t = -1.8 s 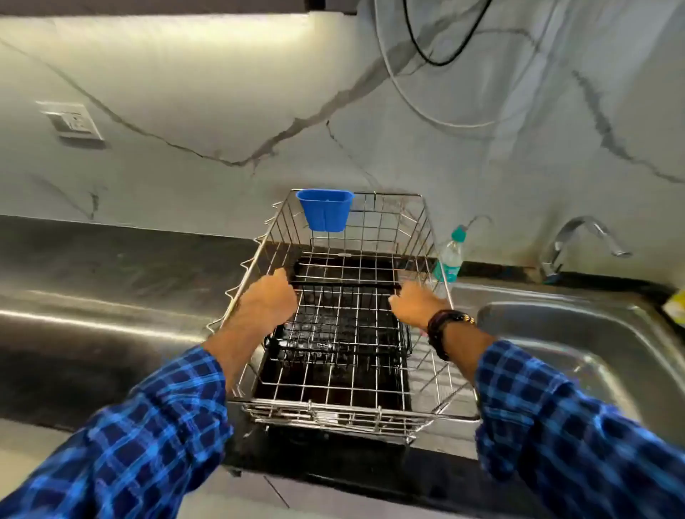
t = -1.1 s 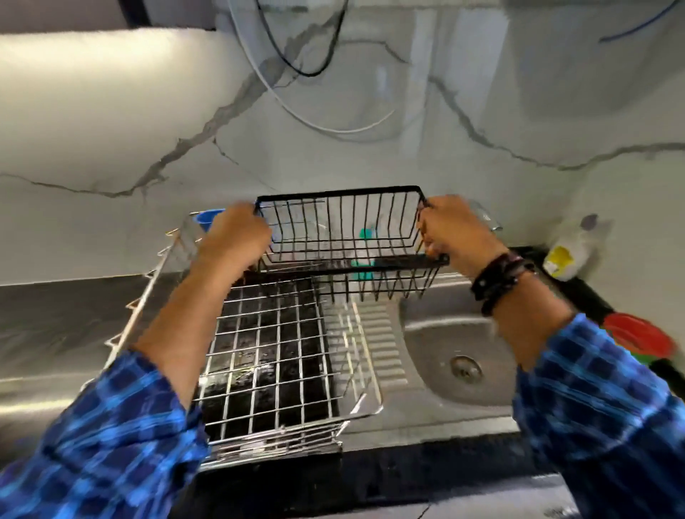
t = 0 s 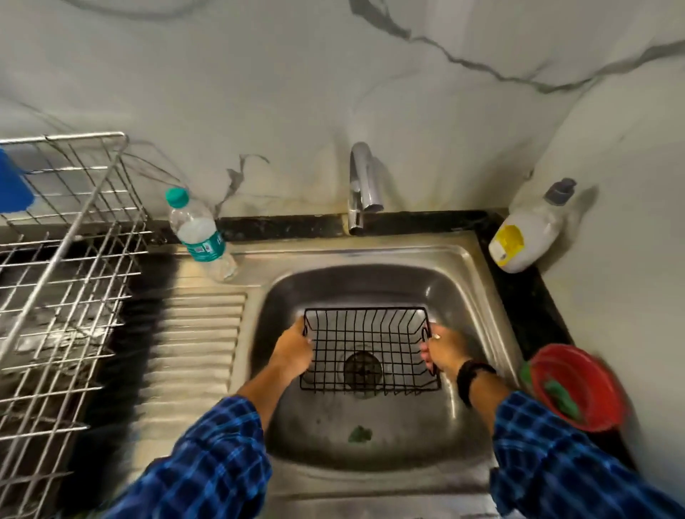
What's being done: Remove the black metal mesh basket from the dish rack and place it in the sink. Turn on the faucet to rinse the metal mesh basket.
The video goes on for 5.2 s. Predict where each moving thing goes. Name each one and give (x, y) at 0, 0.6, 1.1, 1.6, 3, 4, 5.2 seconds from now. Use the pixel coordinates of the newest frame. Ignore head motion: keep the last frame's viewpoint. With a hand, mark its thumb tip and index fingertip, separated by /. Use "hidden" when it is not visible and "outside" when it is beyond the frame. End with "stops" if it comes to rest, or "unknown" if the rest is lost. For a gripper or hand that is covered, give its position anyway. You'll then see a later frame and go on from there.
black wire mesh basket: (368, 350) (369, 339) (369, 339) (369, 339) (419, 283) (373, 257) (385, 285)
left hand: (303, 347)/(311, 318) (334, 254)/(323, 216) (353, 226)/(349, 217) (308, 260)/(314, 276) (337, 277)/(357, 281) (295, 264)/(312, 259) (304, 283)/(325, 292)
right hand: (436, 340)/(431, 334) (441, 374)/(440, 350) (477, 463)/(466, 438) (461, 456)/(444, 430) (368, 263)/(358, 266) (372, 279)/(411, 264) (404, 258)/(402, 252)

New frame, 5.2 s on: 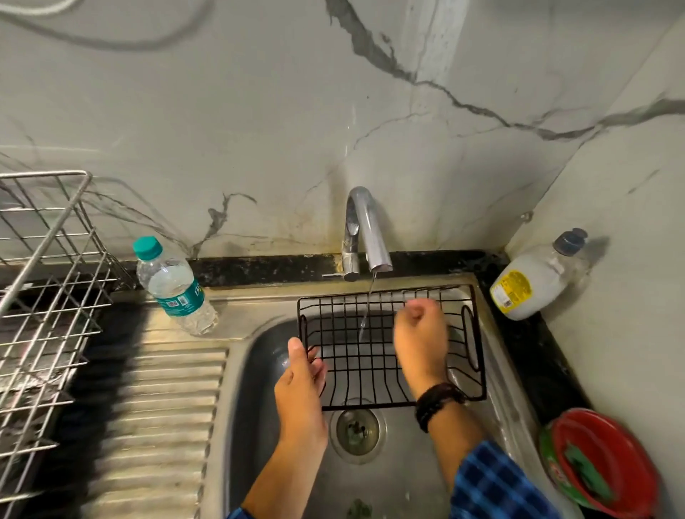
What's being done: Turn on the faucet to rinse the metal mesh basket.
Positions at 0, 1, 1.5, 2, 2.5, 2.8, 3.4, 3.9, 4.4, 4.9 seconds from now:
black wire mesh basket: (390, 347) (378, 348) (374, 351) (406, 343) (403, 341) (405, 326) (418, 324) (385, 321) (373, 350) (387, 341)
left hand: (296, 342)/(319, 349) (282, 341)/(312, 354) (285, 357)/(298, 337) (336, 308)/(341, 340) (321, 297)/(331, 310) (317, 299)/(331, 301) (334, 303)/(345, 296) (288, 293)/(302, 293) (295, 294)/(313, 317) (313, 290)/(324, 305)
right hand: (406, 310)/(404, 303) (420, 305)/(416, 290) (329, 349)/(337, 299) (379, 380)/(349, 350) (394, 335)/(402, 306) (333, 323)/(331, 290) (330, 304)/(327, 273) (447, 280)/(448, 289) (448, 298)/(437, 322) (315, 342)/(321, 302)

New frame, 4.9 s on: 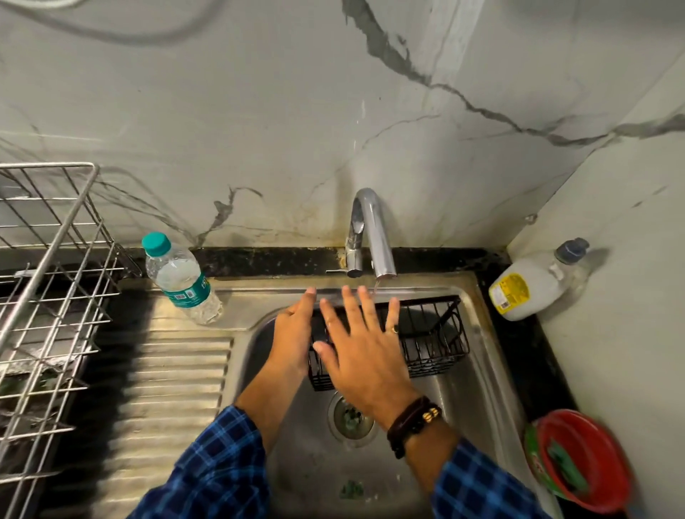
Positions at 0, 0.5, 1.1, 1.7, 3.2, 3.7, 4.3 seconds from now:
black wire mesh basket: (387, 342) (369, 331) (358, 353) (344, 349) (360, 347) (375, 341) (399, 332)
left hand: (317, 288)/(327, 302) (289, 302)/(307, 325) (290, 293)/(318, 322) (267, 323)/(293, 338) (296, 373)/(290, 332) (299, 348)/(301, 307) (319, 352)/(327, 308)
right hand: (319, 341)/(325, 301) (446, 278)/(431, 282) (383, 289)/(376, 284) (408, 309)/(398, 323) (365, 326)/(378, 276) (410, 306)/(393, 308) (361, 287)/(365, 282)

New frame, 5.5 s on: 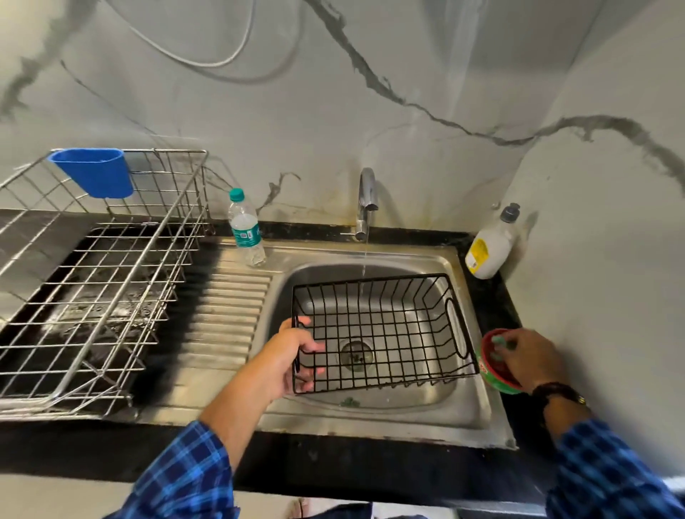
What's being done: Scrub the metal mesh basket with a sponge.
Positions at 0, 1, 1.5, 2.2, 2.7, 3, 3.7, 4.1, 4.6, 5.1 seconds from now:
black wire mesh basket: (380, 333) (383, 308) (386, 316) (385, 304) (391, 305) (387, 289) (372, 298) (384, 299) (370, 303) (383, 301)
green scrub sponge: (500, 342) (444, 302) (414, 280) (350, 292) (326, 314) (354, 338) (415, 322) (356, 332) (397, 304) hidden
left hand: (312, 352)/(317, 325) (332, 342)/(322, 311) (336, 352)/(327, 319) (334, 339)/(323, 308) (332, 334)/(321, 299) (331, 327)/(317, 295) (311, 306)/(307, 274) (323, 305)/(321, 278) (316, 307)/(312, 275) (320, 301)/(317, 270)
right hand: (499, 346)/(501, 340) (380, 299)/(378, 300) (426, 269)/(424, 275) (354, 294)/(347, 289) (331, 312)/(325, 310) (361, 329)/(357, 322) (422, 317)/(416, 315) (359, 329)/(354, 323) (408, 312)/(397, 298) (427, 318)/(420, 314)

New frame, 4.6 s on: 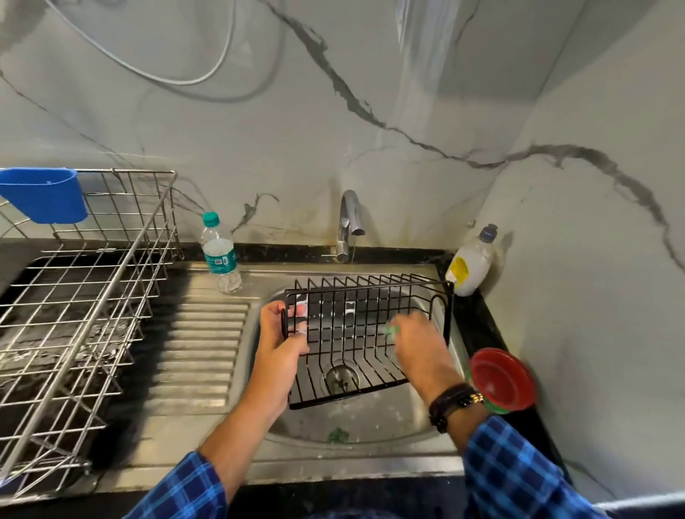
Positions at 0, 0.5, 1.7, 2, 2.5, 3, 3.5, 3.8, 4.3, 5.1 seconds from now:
black wire mesh basket: (366, 336) (379, 333) (379, 336) (388, 334) (381, 320) (398, 320) (388, 331) (391, 321) (370, 316) (399, 333)
green scrub sponge: (390, 332) hidden (394, 332) (375, 319) (367, 312) (353, 326) (338, 341) (328, 351) (375, 331) (339, 306)
left hand: (308, 343)/(303, 309) (312, 336)/(309, 304) (325, 350)/(320, 309) (332, 357)/(325, 319) (319, 348)/(312, 305) (324, 341)/(320, 304) (311, 346)/(310, 305) (316, 341)/(311, 302) (296, 339)/(290, 301) (332, 362)/(330, 344)
right hand: (400, 340)/(389, 325) (421, 345)/(412, 340) (393, 327)/(391, 323) (373, 322)/(371, 316) (377, 308)/(375, 308) (347, 363)/(335, 366) (362, 349)/(363, 353) (314, 349)/(316, 347) (383, 331)/(381, 322) (337, 317)/(341, 308)

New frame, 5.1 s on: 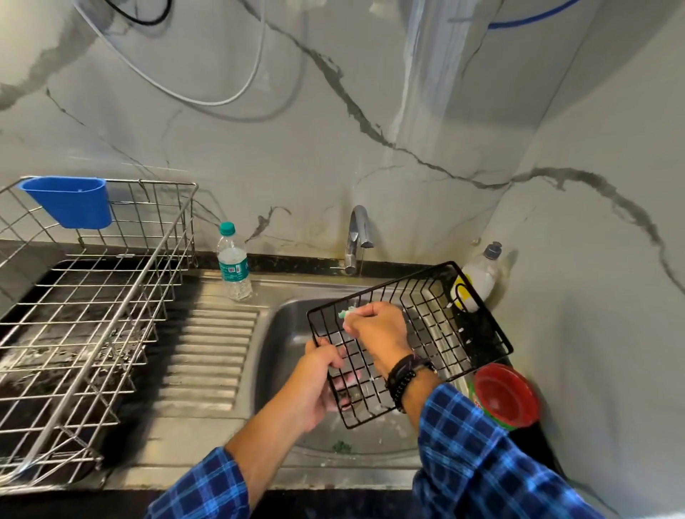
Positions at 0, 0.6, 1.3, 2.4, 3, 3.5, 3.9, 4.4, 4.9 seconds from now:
black wire mesh basket: (405, 342) (397, 342) (393, 345) (381, 345) (380, 345) (394, 350) (386, 335) (379, 317) (384, 315)
green scrub sponge: (347, 315) (415, 283) (353, 308) hidden (400, 342) (321, 342) (323, 336) (317, 330) (311, 324)
left hand: (339, 368)/(337, 351) (338, 370)/(341, 357) (337, 380)/(336, 363) (321, 342)/(318, 316) (315, 342)/(312, 310) (324, 361)/(333, 334) (320, 345)/(315, 312) (309, 333)/(311, 309) (322, 341)/(325, 322)
right hand: (345, 325)/(349, 317) (413, 289)/(407, 284) (349, 325)/(351, 317) (428, 312)/(422, 306) (395, 341)/(391, 344) (324, 337)/(314, 332) (329, 330)/(324, 323) (323, 351)/(328, 351) (315, 329)/(314, 322)

